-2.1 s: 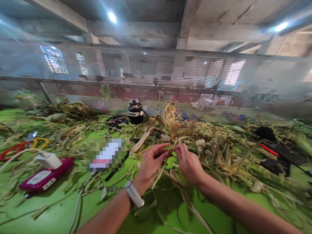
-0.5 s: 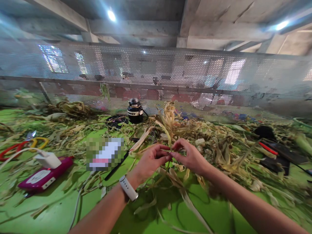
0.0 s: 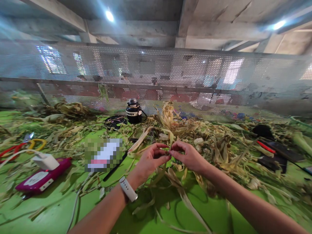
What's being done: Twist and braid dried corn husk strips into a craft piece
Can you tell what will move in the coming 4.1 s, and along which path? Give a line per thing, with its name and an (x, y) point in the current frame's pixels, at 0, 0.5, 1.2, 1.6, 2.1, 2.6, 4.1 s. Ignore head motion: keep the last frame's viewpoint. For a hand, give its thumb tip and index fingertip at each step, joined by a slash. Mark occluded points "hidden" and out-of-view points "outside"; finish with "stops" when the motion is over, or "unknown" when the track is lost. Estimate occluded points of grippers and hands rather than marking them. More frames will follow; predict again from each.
right hand: (170, 153)/(171, 154) (183, 149)/(177, 148) (173, 154)/(181, 161) (173, 152)/(179, 156) (175, 157)/(165, 152) (174, 155)/(169, 154) (172, 152)/(171, 154)

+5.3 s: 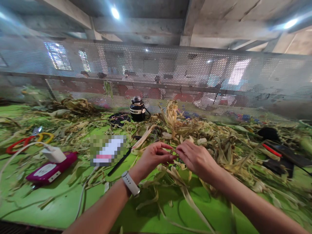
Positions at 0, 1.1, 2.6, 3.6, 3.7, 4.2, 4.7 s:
braided corn husk strips: (175, 153) (174, 159) (180, 158) (173, 152) (173, 148) (171, 150) (170, 146)
left hand: (176, 157)/(172, 151) (180, 168)/(178, 164) (182, 163)/(182, 168) (174, 150)/(171, 153) (172, 149)/(170, 150) (172, 149)/(169, 152) (169, 145)/(166, 150)
right hand: (178, 152)/(177, 153) (174, 154)/(175, 156) (175, 146)/(180, 153) (179, 146)/(180, 147) (178, 147)/(180, 148) (170, 155)/(174, 161) (172, 161)/(177, 165)

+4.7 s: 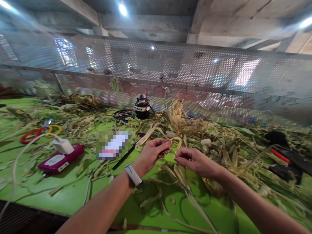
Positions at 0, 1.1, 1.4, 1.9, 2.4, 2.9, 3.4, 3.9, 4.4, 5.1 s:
braided corn husk strips: (175, 144) (182, 152) (180, 152) (175, 148) (175, 150) (171, 144) (169, 147) (174, 147) (171, 150) (174, 149)
left hand: (173, 144)/(170, 148) (184, 159)/(184, 159) (184, 160)/(180, 164) (176, 147)/(174, 152) (174, 149)/(170, 156) (169, 141)/(170, 146) (168, 139)/(173, 139) unknown
right hand: (176, 160)/(180, 164) (179, 146)/(181, 152) (177, 148)/(180, 154) (178, 147)/(180, 158) (177, 150)/(181, 159) (186, 142)/(188, 151) (179, 150)/(182, 156) (176, 154)/(176, 160) (174, 158)/(176, 164) (175, 155)/(180, 161)

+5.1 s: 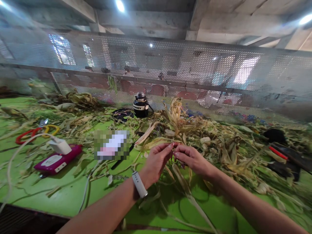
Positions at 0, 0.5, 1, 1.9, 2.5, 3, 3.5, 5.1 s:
right hand: (175, 154)/(180, 160) (177, 150)/(176, 153) (178, 152)/(180, 157) (176, 160)/(180, 163) (175, 161)/(181, 166) (172, 168)/(179, 172) (173, 154)/(175, 158) (172, 157)/(178, 166)

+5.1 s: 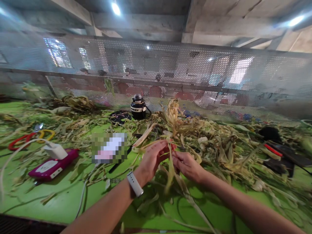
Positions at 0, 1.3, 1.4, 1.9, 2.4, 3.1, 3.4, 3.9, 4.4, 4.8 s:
braided corn husk strips: (171, 151) (176, 149) (177, 149) (178, 150) (174, 145) (171, 148) (172, 147) (174, 149) stops
right hand: (170, 157)/(176, 166) (181, 148)/(174, 143) (181, 149)/(174, 144) (184, 150)/(179, 145) (183, 157)/(178, 154) (171, 150)/(172, 156) (172, 151)/(170, 156) (176, 150)/(172, 151) (178, 154)/(177, 155) (180, 152)/(178, 154)

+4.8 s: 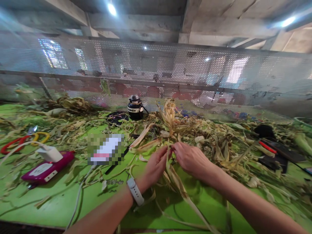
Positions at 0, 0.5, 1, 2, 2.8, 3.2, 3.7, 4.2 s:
left hand: (175, 153)/(176, 156) (172, 153)/(173, 160) (170, 150)/(172, 154) (173, 151)/(172, 152) (170, 146)/(169, 148) (171, 148)/(171, 148) (169, 146)/(169, 147) (173, 149)/(174, 150)
right hand: (176, 152)/(175, 153) (175, 155)/(176, 159) (176, 159)/(176, 161) (175, 162)/(178, 164) (175, 156)/(172, 158) (176, 155)/(174, 158) (173, 148)/(175, 153) (173, 153)/(176, 159)

